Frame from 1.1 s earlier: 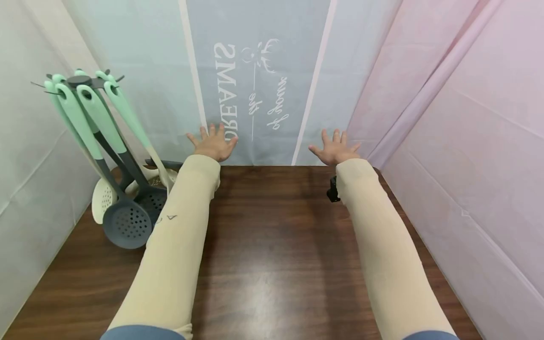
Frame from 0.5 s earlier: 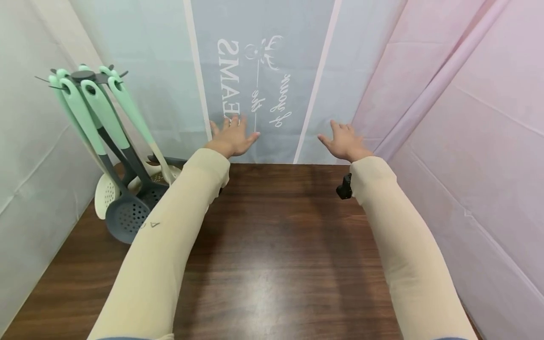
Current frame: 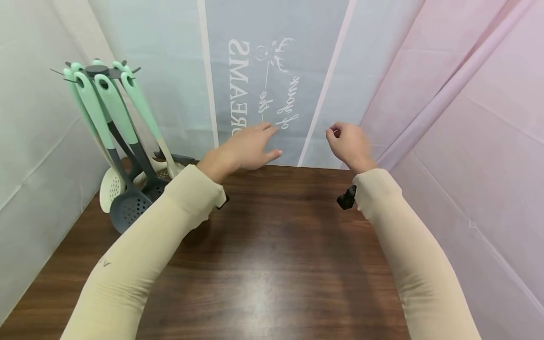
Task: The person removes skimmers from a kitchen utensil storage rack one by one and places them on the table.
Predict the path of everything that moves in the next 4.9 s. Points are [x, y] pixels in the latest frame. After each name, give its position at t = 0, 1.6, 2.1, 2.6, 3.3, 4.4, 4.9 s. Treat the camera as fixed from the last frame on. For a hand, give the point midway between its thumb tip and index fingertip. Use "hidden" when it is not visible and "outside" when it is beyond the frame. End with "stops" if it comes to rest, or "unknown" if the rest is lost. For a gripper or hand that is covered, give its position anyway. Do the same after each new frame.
white skimmer with mint handle: [165, 151] [165, 151] [165, 151] [169, 156] [176, 157] [196, 139] [219, 127]
right hand: [333, 129] [205, 129] [167, 142] [161, 157] [173, 157] [192, 141] [214, 128]

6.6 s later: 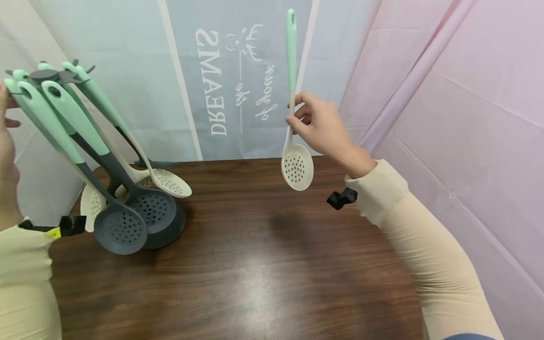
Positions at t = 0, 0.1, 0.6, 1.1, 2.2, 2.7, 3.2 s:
white skimmer with mint handle: [292, 113] [296, 111] [330, 108] [363, 108] [382, 160] [388, 180] [391, 194]
right hand: [291, 113] [296, 110] [331, 107] [365, 109] [385, 154] [392, 174] [396, 190]

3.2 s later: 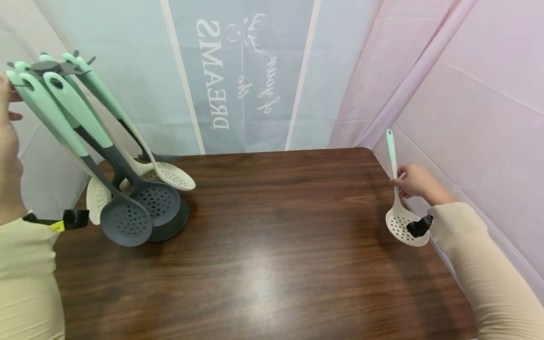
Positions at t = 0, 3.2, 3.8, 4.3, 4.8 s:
white skimmer with mint handle: [396, 188] [394, 209] stops
right hand: [400, 183] [394, 186] [368, 150] [347, 127] [325, 110]

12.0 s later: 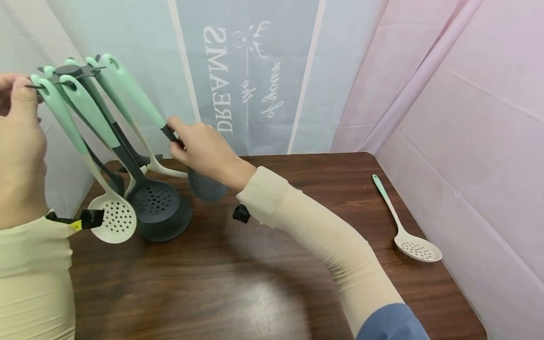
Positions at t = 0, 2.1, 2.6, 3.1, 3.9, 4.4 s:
dark gray skimmer with mint handle: [177, 141] [325, 156] [348, 176] [359, 199] [363, 219] [366, 221]
right hand: [176, 138] [329, 145] [352, 165] [363, 190] [367, 212] [370, 216]

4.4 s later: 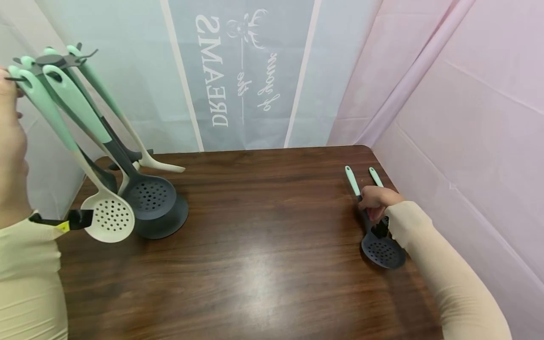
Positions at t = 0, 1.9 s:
right hand: [368, 210] [336, 165]

